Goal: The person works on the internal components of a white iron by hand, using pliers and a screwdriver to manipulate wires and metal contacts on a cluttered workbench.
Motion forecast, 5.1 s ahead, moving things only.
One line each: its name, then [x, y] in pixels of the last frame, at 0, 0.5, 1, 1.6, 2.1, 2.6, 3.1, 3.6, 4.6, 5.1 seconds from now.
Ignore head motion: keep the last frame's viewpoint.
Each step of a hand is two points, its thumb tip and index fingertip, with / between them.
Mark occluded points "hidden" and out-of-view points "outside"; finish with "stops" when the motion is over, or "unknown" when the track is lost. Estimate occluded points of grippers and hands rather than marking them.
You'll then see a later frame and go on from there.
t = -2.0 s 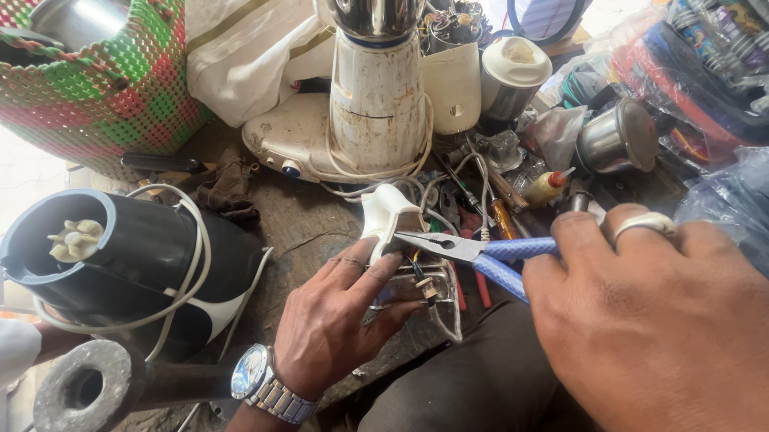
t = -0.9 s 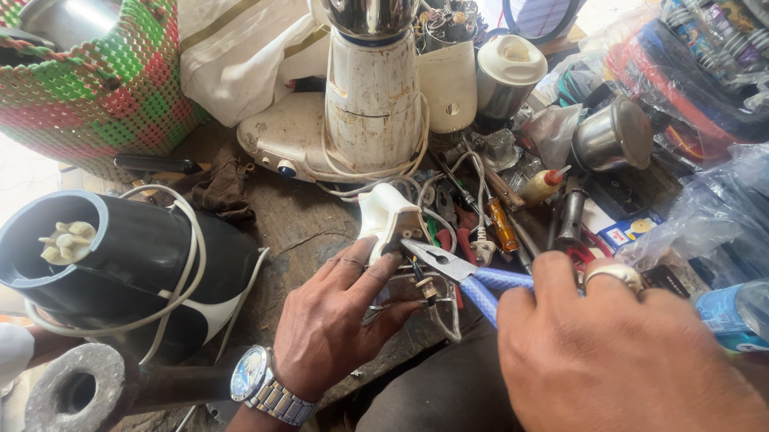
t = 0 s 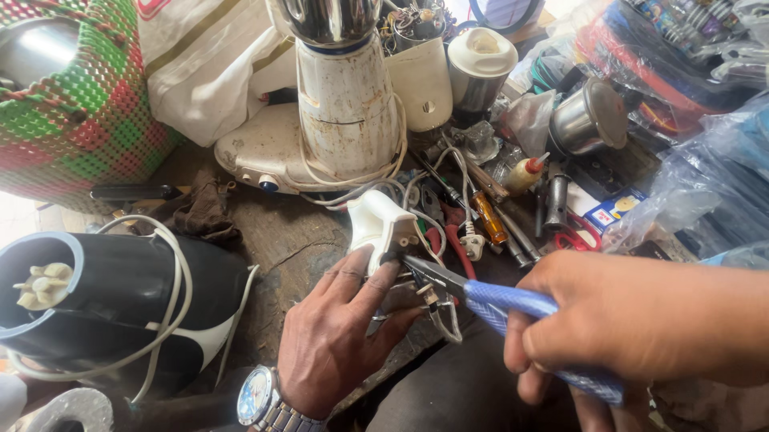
blue-handled needle-nose pliers: [483, 296] [515, 238] [487, 247] [468, 252] [476, 266] [477, 269] [475, 261] [492, 241] [583, 174] [544, 225]
left hand: [412, 316]/[388, 262] [405, 309]/[383, 256] [406, 311]/[380, 257] [406, 310]/[383, 257] [409, 314]/[388, 262] [404, 312]/[381, 260] [401, 310]/[388, 255] [399, 309]/[376, 256] [405, 309]/[384, 256] [399, 312]/[376, 259]
right hand: [528, 355]/[530, 352] [606, 278]/[577, 221] [553, 278]/[568, 234] [543, 285]/[539, 229] [552, 321]/[566, 304] [549, 310]/[548, 311] [561, 291]/[547, 297] [593, 291]/[557, 255] [630, 227]/[601, 197] [536, 248]/[546, 219]

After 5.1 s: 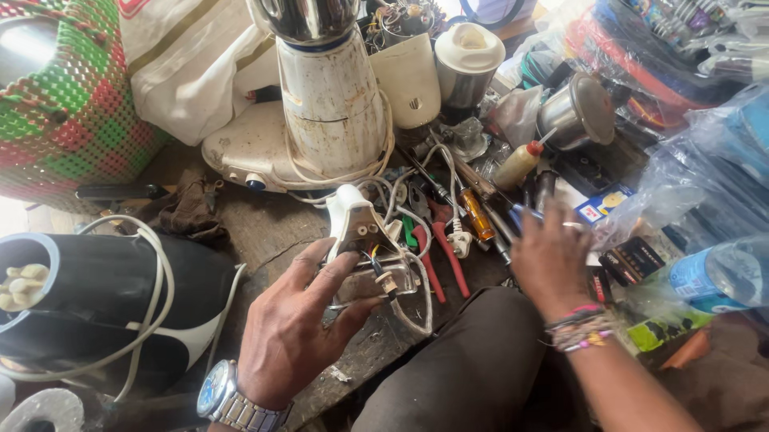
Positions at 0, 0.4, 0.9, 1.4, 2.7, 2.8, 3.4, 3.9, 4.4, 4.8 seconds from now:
blue-handled needle-nose pliers: [524, 217] [521, 222] [512, 237] stops
orange-handled screwdriver: [472, 203] [477, 199] [576, 192] [475, 300] hidden hidden hidden hidden [416, 275] [430, 264]
right hand: [521, 241]/[530, 212] [488, 230]/[496, 201] [654, 196]/[646, 169] [556, 280]/[641, 178] [465, 328]/[457, 243] [467, 330]/[452, 245] [451, 314]/[428, 233] [412, 295]/[430, 219] [449, 279]/[421, 201] [440, 273]/[453, 167]

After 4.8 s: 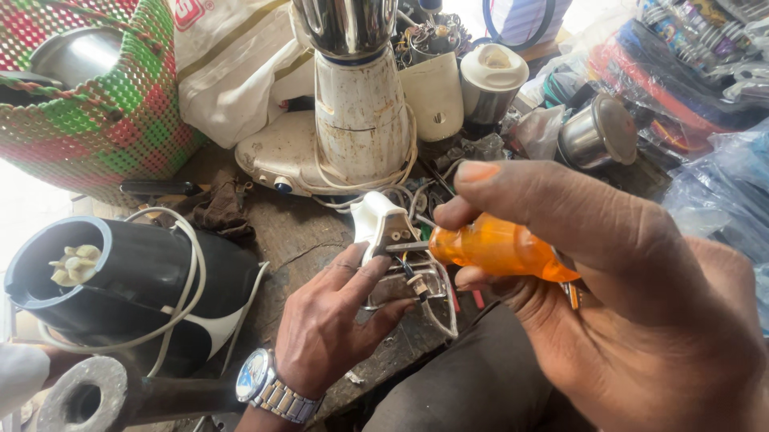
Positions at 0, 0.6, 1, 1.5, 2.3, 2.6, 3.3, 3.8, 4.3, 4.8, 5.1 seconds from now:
orange-handled screwdriver: [463, 247] [628, 208] [484, 223] [482, 229] stops
white electric iron: [386, 244] [360, 233] [387, 249] [386, 250] [386, 255] [381, 254] [389, 250] [391, 250] [393, 254] [383, 256] [359, 241]
left hand: [403, 310]/[380, 262] [379, 280]/[350, 238] [409, 312]/[365, 247] [409, 313]/[357, 238] [406, 325]/[359, 243] [407, 320]/[344, 214] [421, 314]/[363, 211] [425, 311]/[374, 209] [415, 311]/[370, 210] [406, 326]/[381, 249] [387, 301]/[364, 248]
right hand: [464, 266]/[483, 171] [638, 230]/[665, 212] [488, 265]/[481, 235] [422, 318]/[440, 287] [439, 242]/[437, 231] [427, 236]/[426, 226] [415, 255]/[432, 245] [416, 267]/[413, 257] [444, 251]/[438, 234] [428, 269]/[410, 248] [408, 261]/[388, 241]

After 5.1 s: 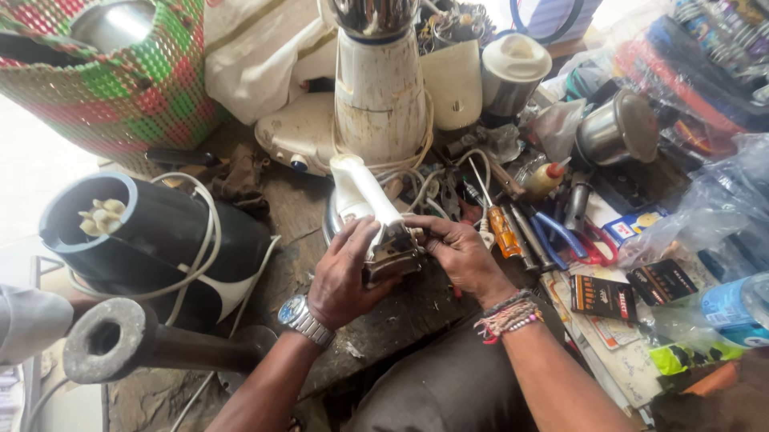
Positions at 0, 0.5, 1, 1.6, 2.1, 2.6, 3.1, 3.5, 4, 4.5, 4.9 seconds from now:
white electric iron: [373, 216] [346, 214] [341, 215] stops
left hand: [395, 278]/[376, 221] [378, 273]/[359, 224] [372, 284]/[363, 230] [351, 268]/[358, 258] [368, 267]/[346, 246] [367, 268]/[349, 248] [376, 274]/[373, 267] stops
right hand: [419, 240]/[401, 219] [406, 249]/[398, 232] [431, 246]/[417, 246] [390, 259]/[380, 256] [393, 260]/[385, 255] [401, 256]/[382, 254] [401, 256]/[395, 245] [393, 255]/[397, 238] [397, 244]/[399, 234] [396, 248]/[393, 237] [395, 255]/[393, 244]

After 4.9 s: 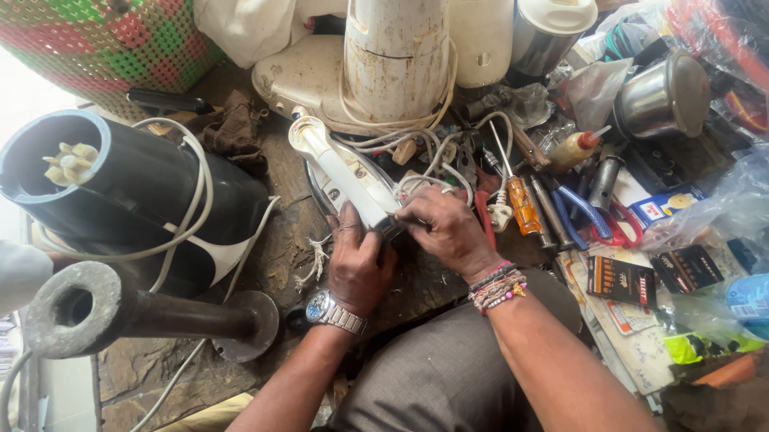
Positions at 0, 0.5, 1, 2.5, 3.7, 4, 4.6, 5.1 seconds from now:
left hand: [388, 243]/[376, 235] [389, 246]/[379, 236] [383, 242]/[381, 231] [382, 221]/[359, 174] [375, 242]/[357, 170] [374, 239]/[359, 171] [371, 237]/[358, 172] [378, 232]/[359, 170]

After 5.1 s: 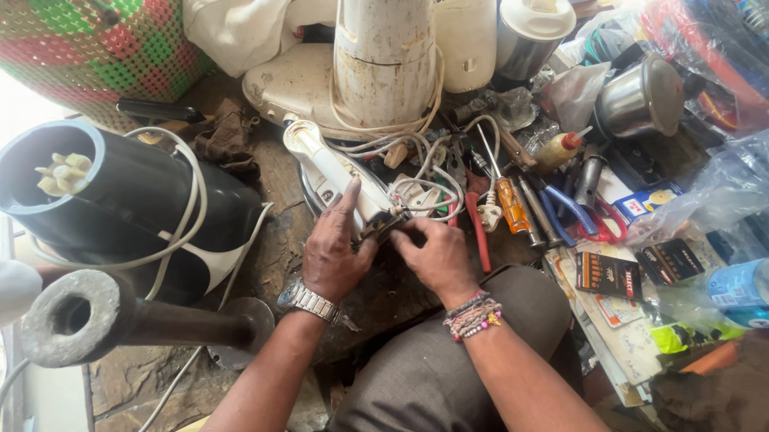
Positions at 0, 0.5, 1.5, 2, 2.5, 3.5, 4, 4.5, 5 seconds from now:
blue-handled needle-nose pliers: [561, 208] [561, 208] [561, 208] [561, 208] [561, 208] [561, 208] [564, 191] [572, 187] [596, 287]
right hand: [395, 233]/[399, 225] [396, 231]/[400, 225] [389, 218]/[402, 220] [388, 230]/[394, 229] [386, 230]/[384, 242] [390, 223]/[398, 222] [554, 190]/[570, 178] [586, 199]/[611, 205] [664, 376]/[592, 300]

